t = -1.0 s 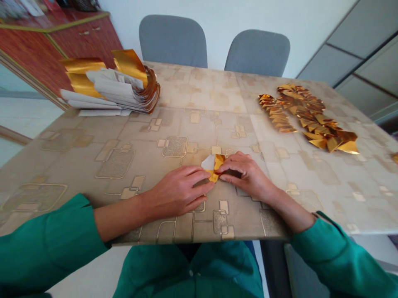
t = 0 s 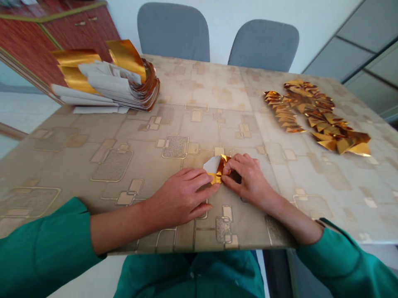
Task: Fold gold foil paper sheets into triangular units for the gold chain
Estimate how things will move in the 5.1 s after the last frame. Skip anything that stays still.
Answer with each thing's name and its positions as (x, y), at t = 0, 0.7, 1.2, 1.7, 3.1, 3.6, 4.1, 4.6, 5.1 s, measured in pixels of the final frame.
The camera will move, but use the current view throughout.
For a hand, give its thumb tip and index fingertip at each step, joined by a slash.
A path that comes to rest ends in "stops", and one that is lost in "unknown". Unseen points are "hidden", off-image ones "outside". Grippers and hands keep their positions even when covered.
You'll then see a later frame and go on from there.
left hand: (212, 205)/(218, 188) (212, 204)/(219, 186) (212, 204)/(219, 187) (210, 191)/(214, 186) (208, 186)/(212, 182) (207, 188)/(219, 182) (208, 189)/(217, 183) (209, 190)/(217, 184) (206, 181)/(208, 179)
right hand: (223, 176)/(225, 177) (228, 172)/(227, 167) (227, 171)/(226, 167) (236, 171)/(222, 172) (224, 181)/(222, 181) (223, 175)/(224, 154) (226, 173)/(225, 159) (221, 175)/(223, 178) (218, 179)/(221, 180)

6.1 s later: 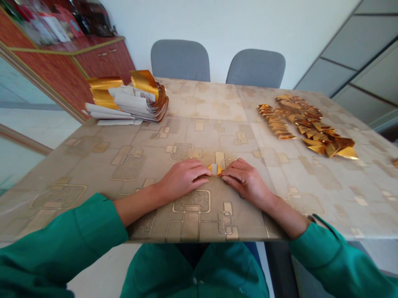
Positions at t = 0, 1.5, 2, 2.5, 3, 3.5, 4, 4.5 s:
left hand: (209, 178)/(209, 178) (210, 176)/(214, 174) (199, 179)/(210, 174) (197, 180)/(208, 176) (196, 179)/(208, 176) (207, 170)/(201, 171) (209, 168)/(210, 165) (205, 170)/(210, 166)
right hand: (223, 177)/(221, 181) (223, 173)/(222, 174) (225, 180)/(221, 179) (216, 187)/(214, 176) (222, 185)/(219, 178) (218, 168)/(223, 176) (217, 169)/(220, 170) (217, 168)/(215, 167)

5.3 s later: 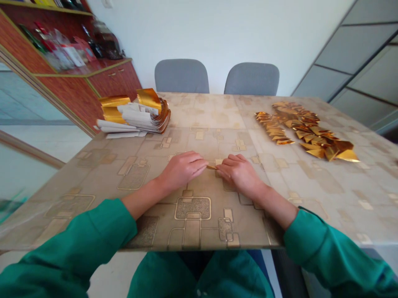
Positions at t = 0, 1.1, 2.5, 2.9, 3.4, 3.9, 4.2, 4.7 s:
gold foil paper sheet: (211, 167) (213, 165) (210, 172) (211, 172) (236, 158) (294, 149) (296, 147) (296, 146)
left hand: (206, 166)/(206, 168) (214, 169)/(207, 167) (212, 172)/(210, 170) (209, 170)/(210, 168) (213, 173)/(213, 159) (212, 171)/(216, 167) (212, 172)/(216, 170) (212, 173)/(217, 172)
right hand: (217, 171)/(222, 176) (217, 171)/(212, 165) (217, 173)/(215, 168) (220, 172)/(217, 168) (241, 154)/(242, 155) (297, 149)/(297, 147) (296, 147)/(296, 145) (294, 148)/(296, 144)

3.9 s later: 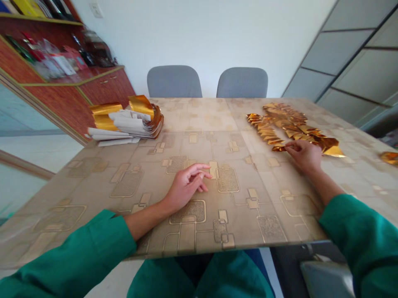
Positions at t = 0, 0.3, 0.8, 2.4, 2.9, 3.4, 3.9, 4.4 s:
gold foil paper sheet: hidden hidden hidden hidden hidden (145, 107) (152, 103) (207, 186)
left hand: (205, 174)/(209, 169) (205, 174)/(209, 172) (205, 175)/(210, 174) (205, 177)/(211, 180) (159, 119)/(166, 119) (149, 99)/(141, 111) (154, 109)/(151, 109) (204, 166)/(204, 161)
right hand: (287, 148)/(287, 146) (286, 146)/(286, 144) (284, 147)/(286, 143) (281, 147)/(281, 145) (265, 148)/(261, 150) (241, 159)/(234, 161) (238, 157)/(230, 156) (217, 188)/(209, 154)

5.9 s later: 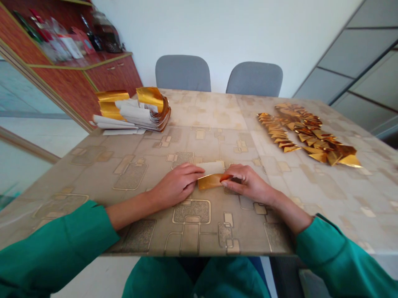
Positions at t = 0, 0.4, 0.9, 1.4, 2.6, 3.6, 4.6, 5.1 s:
left hand: (194, 180)/(206, 180) (200, 185)/(205, 187) (217, 221)/(222, 188) (218, 221)/(221, 185) (219, 221)/(221, 184) (218, 216)/(224, 187) (213, 208)/(216, 186) (206, 194)/(212, 189)
right hand: (221, 184)/(221, 188) (221, 181)/(226, 183) (222, 174)/(228, 182) (225, 171)/(228, 176) (228, 169)/(227, 170) (225, 172)/(229, 175) (223, 178)/(223, 178) (235, 178)/(231, 179)

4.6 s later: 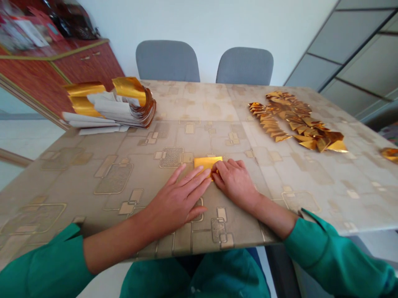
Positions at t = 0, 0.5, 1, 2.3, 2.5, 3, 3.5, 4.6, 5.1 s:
gold foil paper sheet: (208, 167) (206, 170) (204, 172) (206, 176) (207, 176) (211, 175) (211, 175) (209, 175) (205, 176)
left hand: (205, 204)/(207, 181) (198, 191)/(203, 185) (200, 184)/(199, 183) (200, 178)/(201, 176) (198, 177)/(201, 171) (210, 213)/(209, 178) (210, 213)/(209, 179) (205, 216)/(207, 181) (189, 217)/(194, 184)
right hand: (215, 172)/(215, 173) (227, 172)/(223, 173) (210, 186)/(211, 182) (215, 173)/(215, 175) (215, 172)/(216, 174) (215, 170)/(218, 175) (214, 170)/(217, 172) (216, 195)/(212, 183) (222, 194)/(218, 182)

